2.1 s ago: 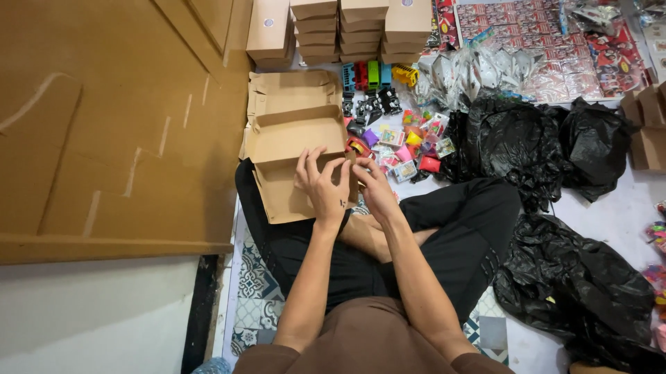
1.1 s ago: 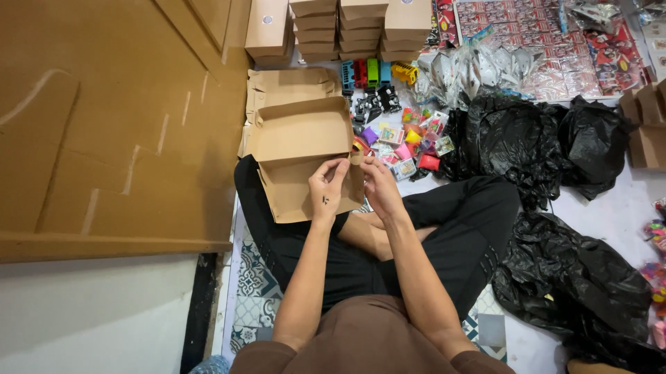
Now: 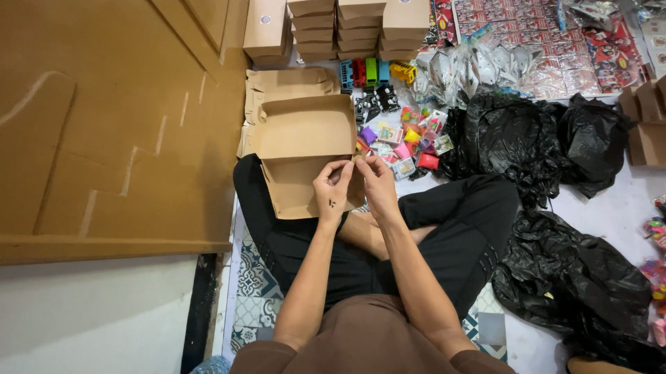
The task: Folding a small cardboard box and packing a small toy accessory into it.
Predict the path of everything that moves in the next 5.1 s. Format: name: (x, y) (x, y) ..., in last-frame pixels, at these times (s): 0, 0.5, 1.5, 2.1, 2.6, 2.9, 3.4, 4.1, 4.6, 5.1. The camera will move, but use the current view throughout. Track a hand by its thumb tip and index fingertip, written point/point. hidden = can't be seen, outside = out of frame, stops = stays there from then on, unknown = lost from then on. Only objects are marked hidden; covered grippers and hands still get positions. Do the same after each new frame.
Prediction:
brown cardboard clamshell box: (309, 157) (310, 156) (308, 157) (306, 156) (380, 148) (403, 144) (388, 139) (402, 140) stops
left hand: (350, 163)/(349, 161) (351, 163)/(351, 160) (349, 162)/(349, 160) (349, 162)/(346, 159) (346, 170)/(347, 164) (358, 166)/(343, 145) (373, 167)/(359, 145) (366, 164)/(361, 155) (362, 158)/(362, 157) (364, 158)/(361, 154)
right hand: (357, 159)/(357, 163) (354, 161)/(357, 163) (359, 162)/(360, 163) (355, 164)/(356, 161) (427, 152)/(426, 144) (446, 151)/(448, 143) (389, 150)/(391, 149) (372, 160)/(376, 154) stops

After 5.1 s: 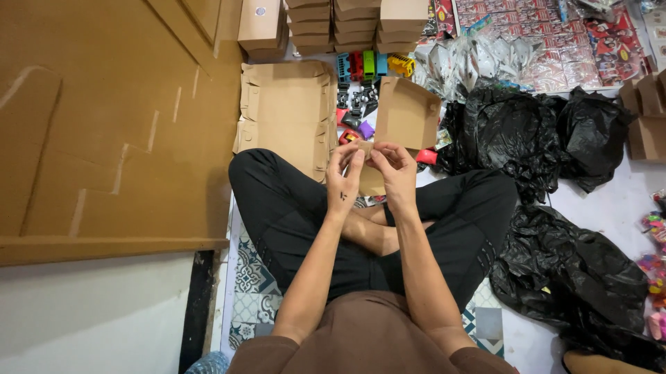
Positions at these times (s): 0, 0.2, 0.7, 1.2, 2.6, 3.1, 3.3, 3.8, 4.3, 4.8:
brown cardboard clamshell box: (401, 135) (401, 135) (408, 138) (408, 136) (365, 109) (376, 111) (380, 119) (368, 122) (350, 120) (332, 95)
left hand: (362, 152)/(359, 148) (362, 154)/(360, 148) (360, 151)/(367, 147) (361, 149)/(361, 141) (364, 152)/(359, 146) (362, 155)/(359, 149) (366, 156)/(364, 153) (364, 157)/(357, 153) (351, 144)/(344, 151) (376, 148)/(374, 147)
right hand: (372, 152)/(376, 144) (372, 151)/(376, 144) (374, 152)/(376, 144) (372, 153)/(376, 143) (364, 159)/(366, 146) (364, 159)/(361, 157) (362, 159)/(362, 167) (363, 162)/(363, 173) (410, 147)/(410, 141) (479, 124)/(487, 119)

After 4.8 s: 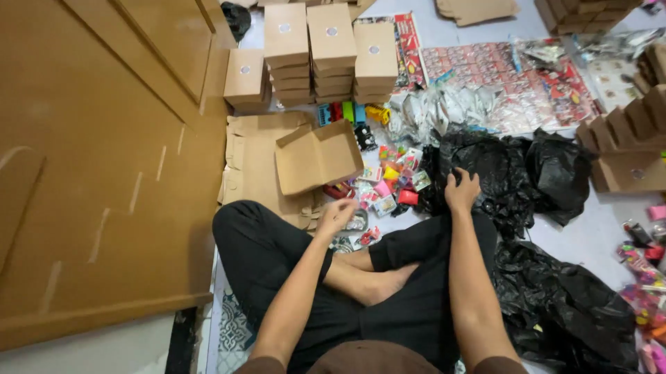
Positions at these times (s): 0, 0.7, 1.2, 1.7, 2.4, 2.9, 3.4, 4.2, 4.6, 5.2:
small black plastic bag: (481, 166) (469, 170) (473, 158) (356, 159) (367, 171) (369, 192) (373, 201) (378, 194) (373, 181) (354, 186)
clear plastic toy packet: hidden hidden hidden hidden hidden hidden (416, 113) (411, 108) (368, 133) (344, 148)
left hand: (357, 201)/(355, 200) (356, 178)/(360, 174) (364, 178)/(366, 173) (337, 150)/(336, 152) (364, 191)/(362, 176) (355, 181)/(359, 177) (351, 181)/(357, 182) (358, 180)/(365, 180) (342, 156)/(350, 159) (325, 156)/(329, 159)
right hand: (450, 173)/(456, 168) (449, 183)/(451, 179) (470, 172)/(473, 160) (372, 173)/(387, 159) (396, 175)/(394, 179) (376, 186)/(378, 179) (419, 155)/(421, 150) (415, 130)/(418, 124) (388, 164)/(392, 158) (359, 176)/(362, 149)

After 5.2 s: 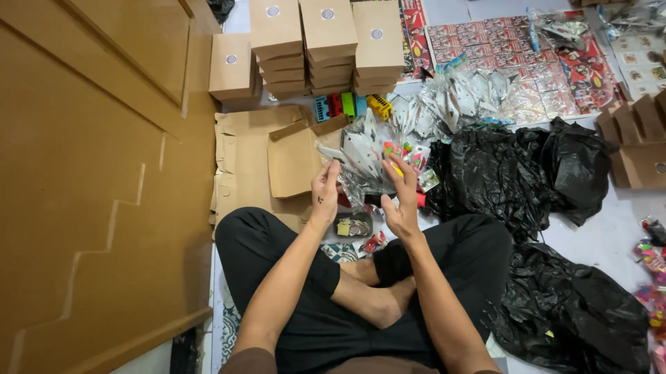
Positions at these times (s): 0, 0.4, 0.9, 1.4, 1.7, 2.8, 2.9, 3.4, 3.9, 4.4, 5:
small black plastic bag: (369, 195) (367, 190) (368, 201) (365, 207) (366, 209) (369, 206) (369, 207) (371, 209) (371, 208) (370, 209) (366, 213)
clear plastic toy packet: (361, 158) (382, 159) (395, 167) (377, 169) (378, 169) (381, 166) (381, 167) (386, 165) (385, 164) (383, 166) (376, 173)
left hand: (337, 159)/(341, 161) (369, 181)/(375, 174) (358, 168)/(359, 162) (368, 173)/(351, 167) (373, 173)/(357, 165) (376, 173)/(360, 161) (377, 173)/(361, 162) (371, 175)/(356, 165) (374, 175)/(362, 163) (367, 168)/(357, 165) (360, 171)/(361, 175)
right hand: (378, 191)/(381, 160) (373, 190)/(397, 160) (414, 171)/(397, 170) (381, 188)/(390, 170) (379, 185)/(386, 173) (380, 179)/(386, 174) (382, 180)/(387, 173) (384, 178)/(388, 170) (388, 177)/(393, 168) (388, 178)/(390, 172) (377, 182)/(384, 182)

